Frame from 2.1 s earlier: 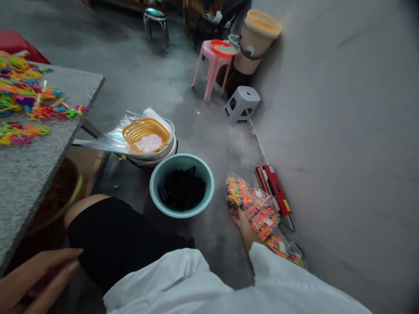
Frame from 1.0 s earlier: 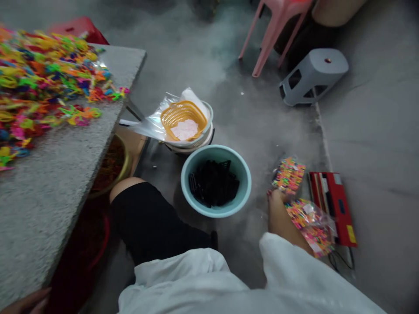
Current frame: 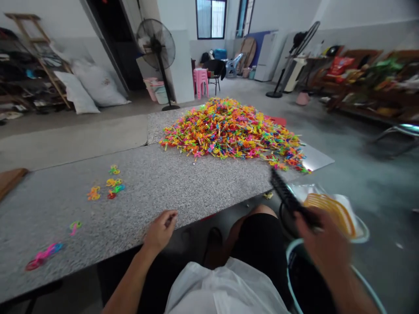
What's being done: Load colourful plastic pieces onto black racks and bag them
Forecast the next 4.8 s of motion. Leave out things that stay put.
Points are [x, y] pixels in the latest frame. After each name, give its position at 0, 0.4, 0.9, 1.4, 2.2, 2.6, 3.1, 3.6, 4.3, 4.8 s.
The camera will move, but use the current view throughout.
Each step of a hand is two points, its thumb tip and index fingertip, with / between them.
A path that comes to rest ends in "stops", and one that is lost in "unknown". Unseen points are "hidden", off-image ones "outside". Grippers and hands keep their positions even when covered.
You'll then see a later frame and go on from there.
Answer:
black plastic rack: [290, 200] [191, 202] [182, 186] [177, 197] stops
green, blue and red plastic piece: [116, 191] [116, 191] [116, 191] [116, 191] [116, 191] [127, 190] [150, 194] [170, 194] stops
small white-tipped plastic stick: [194, 162] [194, 162] [194, 162] [194, 162] [192, 173] [175, 189] [170, 199] [177, 195] [181, 198] [182, 197]
left hand: [176, 218]/[178, 215] [181, 218]/[183, 205] [180, 200]/[176, 184] [183, 204]/[184, 193] [119, 193]/[116, 192] [126, 190]/[123, 188] [155, 194]/[154, 198] [175, 195]/[174, 197] [179, 199]/[178, 201] [174, 192]/[174, 197]
right hand: [284, 215]/[285, 211] [208, 224]/[201, 220] [197, 203]/[196, 198] [202, 159]/[201, 156] [196, 174]/[195, 174] [178, 191]/[177, 191] [173, 199]/[175, 201] [179, 194]/[180, 197] [183, 199]/[182, 197] [184, 200]/[181, 199]

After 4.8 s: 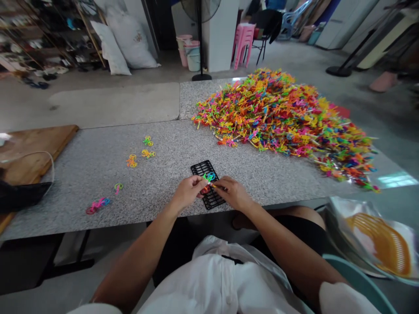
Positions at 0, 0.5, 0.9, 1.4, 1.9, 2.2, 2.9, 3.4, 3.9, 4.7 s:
green, blue and red plastic piece: [208, 181] [197, 158] [197, 160] [203, 156] [198, 162] [196, 163] stops
left hand: [208, 179]/[205, 182] [208, 192]/[205, 182] [209, 192]/[206, 182] [210, 192]/[208, 182] [210, 192]/[208, 183] [209, 191]/[207, 182] [208, 191]/[206, 182] [205, 191]/[204, 183] stops
right hand: [215, 188]/[212, 186] [195, 166]/[195, 167] [197, 166]/[200, 166] [199, 163]/[201, 167] [199, 165]/[201, 166] [203, 166]/[203, 166] [221, 150]/[216, 148] [218, 155]/[220, 155] [207, 161]/[207, 166] [208, 161]/[210, 162]

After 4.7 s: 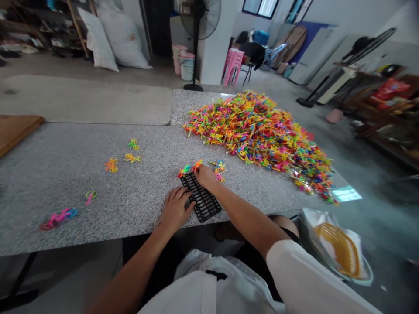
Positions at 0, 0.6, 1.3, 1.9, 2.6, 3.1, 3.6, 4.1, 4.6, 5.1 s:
blue and yellow plastic piece: [219, 166] [212, 161] [215, 155] [197, 181] [204, 178] [189, 176] stops
pink and yellow plastic piece: [219, 177] [219, 177] [219, 177] [219, 177] [219, 177] [219, 177] [219, 177] [218, 177] [209, 166] [205, 168]
left hand: [193, 202]/[193, 193] [193, 201]/[193, 193] [194, 202]/[193, 193] [194, 196]/[191, 187] [187, 195]/[186, 187] [196, 206]/[194, 192] stops
right hand: [198, 170]/[199, 172] [216, 169]/[212, 170] [213, 166]/[215, 167] [202, 193]/[205, 191] [195, 184]/[194, 187] [188, 180]/[189, 179] [191, 180]/[191, 179] [224, 178]/[222, 177] [203, 172]/[204, 174] [199, 173]/[199, 177]

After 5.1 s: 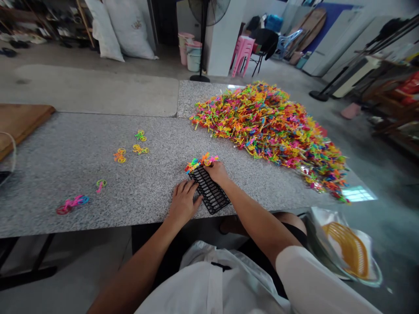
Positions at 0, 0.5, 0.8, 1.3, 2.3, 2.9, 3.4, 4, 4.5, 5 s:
pink and blue plastic piece: hidden hidden hidden hidden [237, 156] [224, 166] [212, 171] [200, 171] stops
right hand: [205, 166]/[205, 170] [204, 167]/[206, 169] [204, 166]/[205, 167] [214, 162]/[212, 163] [242, 162]/[241, 163] [227, 173]/[228, 173] [204, 174]/[204, 176] [201, 177]/[202, 174] [200, 177]/[201, 175] [202, 177]/[202, 178]

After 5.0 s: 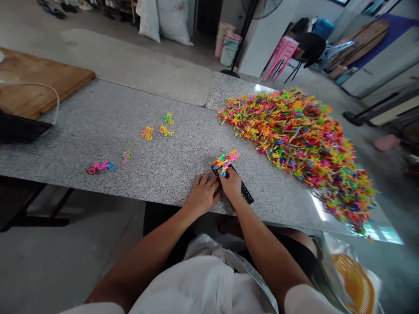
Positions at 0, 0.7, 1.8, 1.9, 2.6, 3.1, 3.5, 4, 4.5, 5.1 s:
pink and teal plastic piece: hidden hidden [254, 158] [251, 158] [238, 158] [235, 158] stops
green and yellow plastic piece: hidden hidden hidden hidden hidden hidden hidden [260, 149] [246, 170] [219, 181]
left hand: [219, 193]/[222, 182] [218, 194]/[221, 182] [216, 190]/[219, 180] [217, 190]/[219, 180] [218, 190]/[219, 181] [218, 190]/[219, 180] [217, 189]/[219, 180] [216, 189]/[217, 179] [216, 187]/[217, 179] [222, 181]/[217, 180]
right hand: [221, 172]/[220, 173] [220, 174]/[220, 172] [251, 166]/[248, 167] [245, 167]/[243, 168] [229, 164]/[227, 165] [230, 166]/[227, 167] unknown

